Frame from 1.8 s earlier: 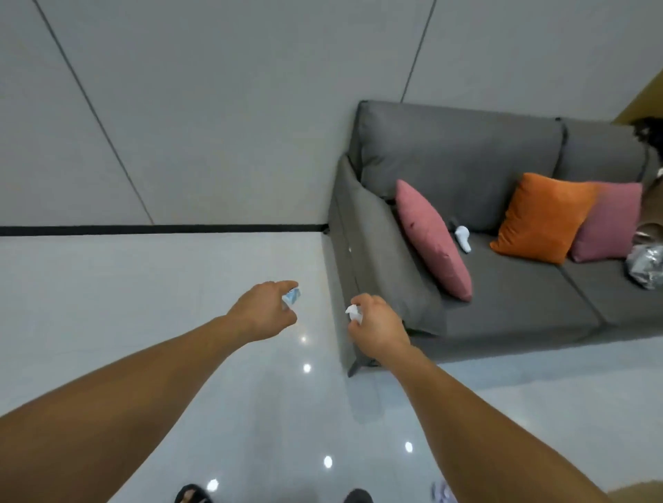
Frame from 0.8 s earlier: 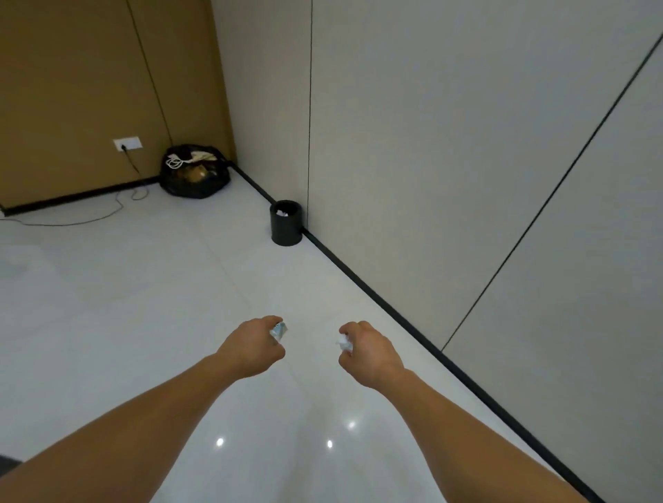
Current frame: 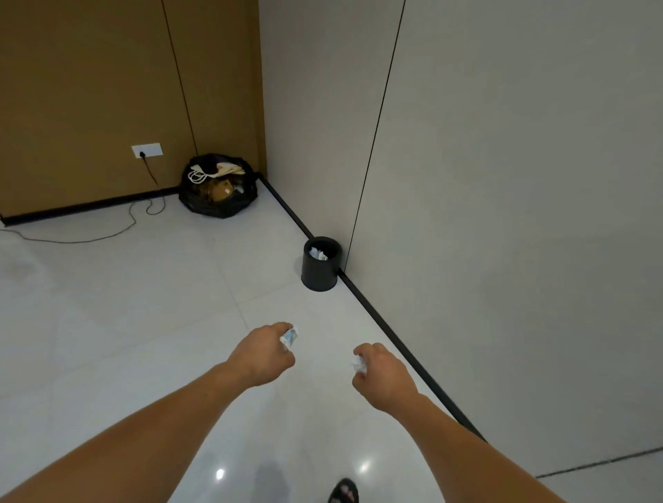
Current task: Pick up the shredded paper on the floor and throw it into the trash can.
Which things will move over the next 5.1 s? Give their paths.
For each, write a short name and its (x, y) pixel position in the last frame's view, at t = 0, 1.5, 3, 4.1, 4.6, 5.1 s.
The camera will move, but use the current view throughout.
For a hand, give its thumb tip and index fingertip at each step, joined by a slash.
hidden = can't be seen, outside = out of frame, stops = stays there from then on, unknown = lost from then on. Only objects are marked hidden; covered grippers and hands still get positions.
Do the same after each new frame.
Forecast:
blue and white crumpled paper: (289, 337) (314, 185) hidden hidden hidden hidden
white crumpled paper wad: (359, 364) (332, 194) hidden hidden hidden hidden
left hand: (290, 352)/(292, 326) (315, 186)/(316, 184) (329, 180)/(331, 175) (373, 291)/(411, 297) (450, 491)/outside outside
right hand: (361, 371)/(355, 352) (331, 194)/(333, 192) (336, 193)/(348, 190) (352, 328)/(383, 363) outside outside

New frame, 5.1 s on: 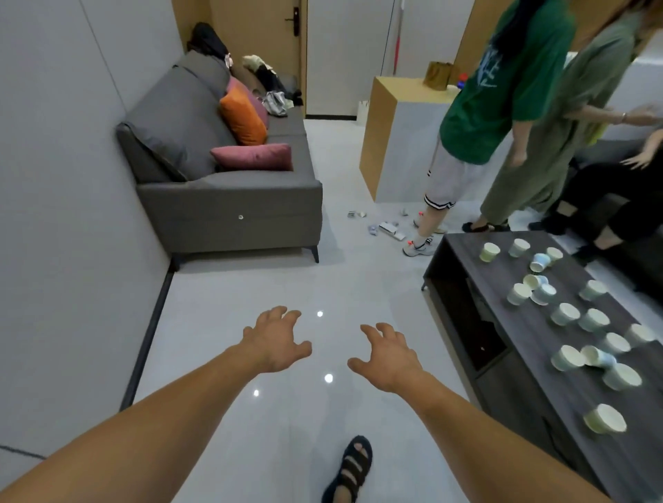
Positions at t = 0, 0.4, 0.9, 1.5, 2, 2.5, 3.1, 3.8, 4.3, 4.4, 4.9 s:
small white paper scrap: hidden hidden (423, 248) (423, 248) (423, 248) (423, 248) (423, 248) (409, 234) (401, 240) (401, 237) (398, 191)
crushed white and blue paper piece: hidden hidden (430, 236) (430, 236) (430, 236) (430, 236) (430, 236) (430, 236) (425, 240) (422, 239) (415, 193)
left hand: (309, 341)/(296, 307) (337, 247)/(324, 228) (360, 183)/(354, 174) (411, 155)/(407, 150) (434, 149)/(431, 147) (433, 171)/(428, 172) (415, 236)/(410, 236) (413, 226)/(414, 228) (404, 233)/(404, 235) (404, 230)/(404, 233) (400, 185)/(402, 187)
right hand: (350, 358)/(364, 322) (363, 261)/(372, 242) (383, 203)/(394, 194) (427, 175)/(436, 172) (447, 165)/(454, 164) (442, 186)/(447, 188) (424, 249)/(422, 245) (414, 228)/(413, 224) (428, 240)/(424, 239) (425, 240)/(421, 239) (413, 194)/(411, 193)

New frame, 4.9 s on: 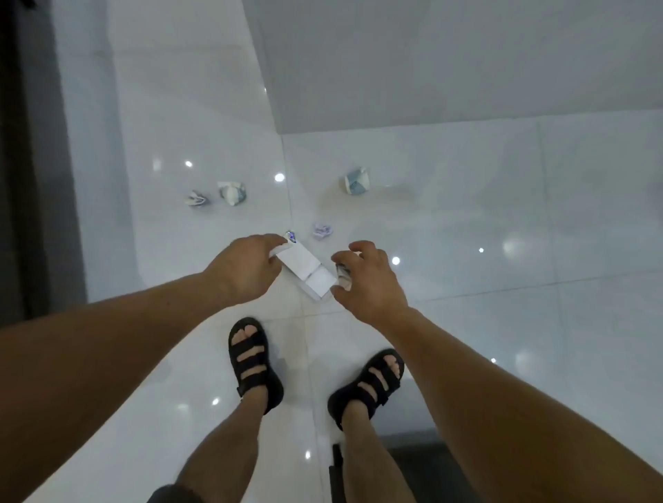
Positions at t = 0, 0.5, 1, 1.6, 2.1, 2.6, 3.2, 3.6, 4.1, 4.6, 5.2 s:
small white paper scrap: (278, 250) outside hidden hidden hidden hidden hidden hidden hidden hidden hidden
crushed white and blue paper piece: (343, 272) (97, 383) hidden hidden hidden hidden hidden hidden hidden hidden outside
left hand: (273, 258)/(287, 254) outside unknown
right hand: (335, 286)/(335, 256) (110, 431)/(65, 305) unknown

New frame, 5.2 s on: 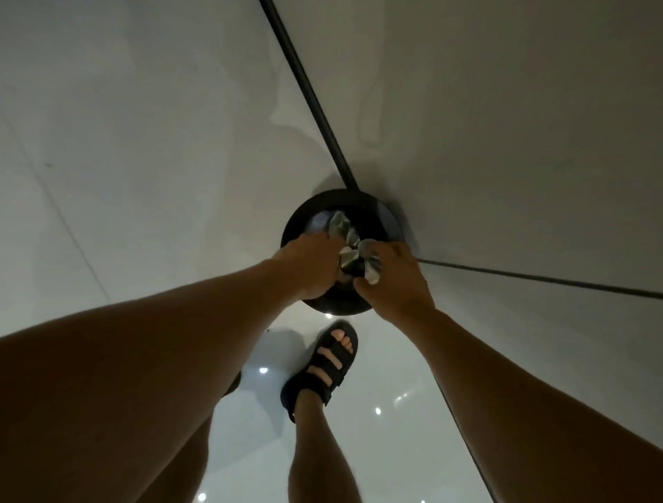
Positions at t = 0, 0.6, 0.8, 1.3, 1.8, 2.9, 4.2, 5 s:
left hand: (343, 262)/(344, 233) (348, 251)/(354, 180) (384, 311)/(415, 176) unknown
right hand: (358, 277)/(367, 246) (367, 283)/(402, 221) (412, 314)/(493, 201) unknown

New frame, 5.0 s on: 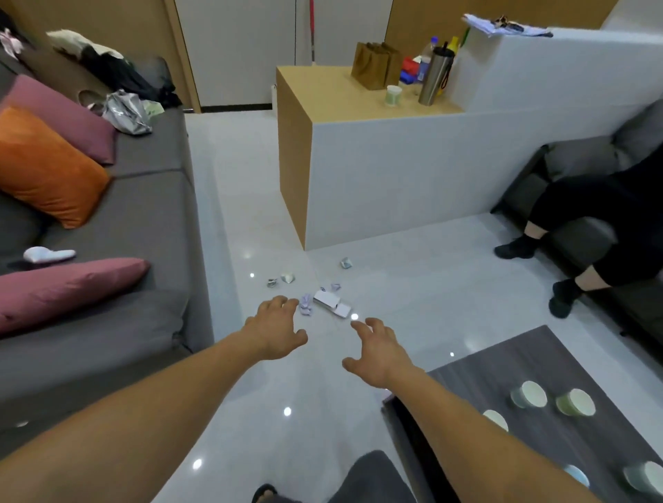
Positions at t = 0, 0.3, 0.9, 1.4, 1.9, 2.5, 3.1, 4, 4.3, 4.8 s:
large purple crumpled paper: (306, 301) (306, 301) (306, 301) (306, 301) (303, 305) (297, 302) (287, 319) (256, 255) (269, 267) (262, 444)
small purple crumpled paper: (306, 311) (306, 311) (306, 311) (306, 311) (306, 311) (306, 311) (308, 313) (277, 248) (284, 250) (242, 371)
left hand: (305, 330)/(295, 298) (306, 270)/(293, 251) (291, 242)/(281, 236) (296, 289)/(288, 287) (297, 315)/(288, 311) (301, 305)/(298, 297) (290, 320)/(287, 314) (261, 258)/(250, 251) (277, 267)/(258, 263) (273, 432)/(237, 450)
right hand: (345, 357)/(356, 319) (342, 286)/(347, 261) (322, 255)/(323, 243) (308, 292)/(305, 282) (305, 307)/(301, 301) (300, 301)/(300, 298) (312, 317)/(305, 316) (281, 251)/(268, 248) (289, 252)/(271, 254) (253, 368)/(222, 390)

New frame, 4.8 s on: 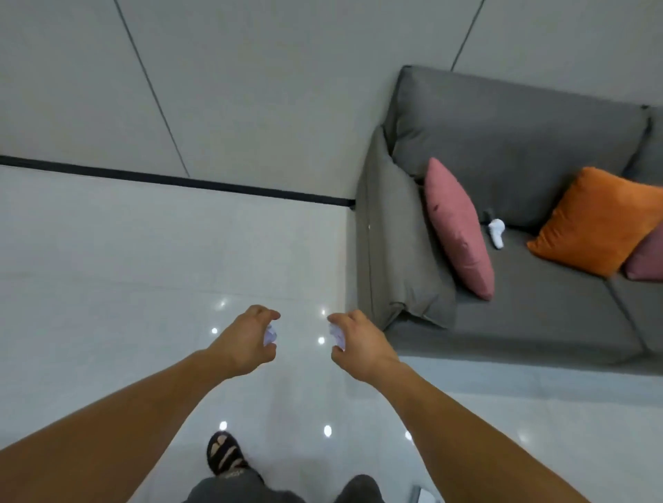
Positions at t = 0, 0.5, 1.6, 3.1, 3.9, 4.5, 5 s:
large purple crumpled paper: (270, 334) (50, 263) outside outside outside hidden hidden
small purple crumpled paper: (337, 334) (122, 239) outside outside outside hidden hidden
left hand: (274, 347)/(278, 317) (62, 269)/(58, 245) outside outside outside outside outside
right hand: (336, 345)/(328, 315) (122, 252)/(113, 229) outside outside outside outside outside

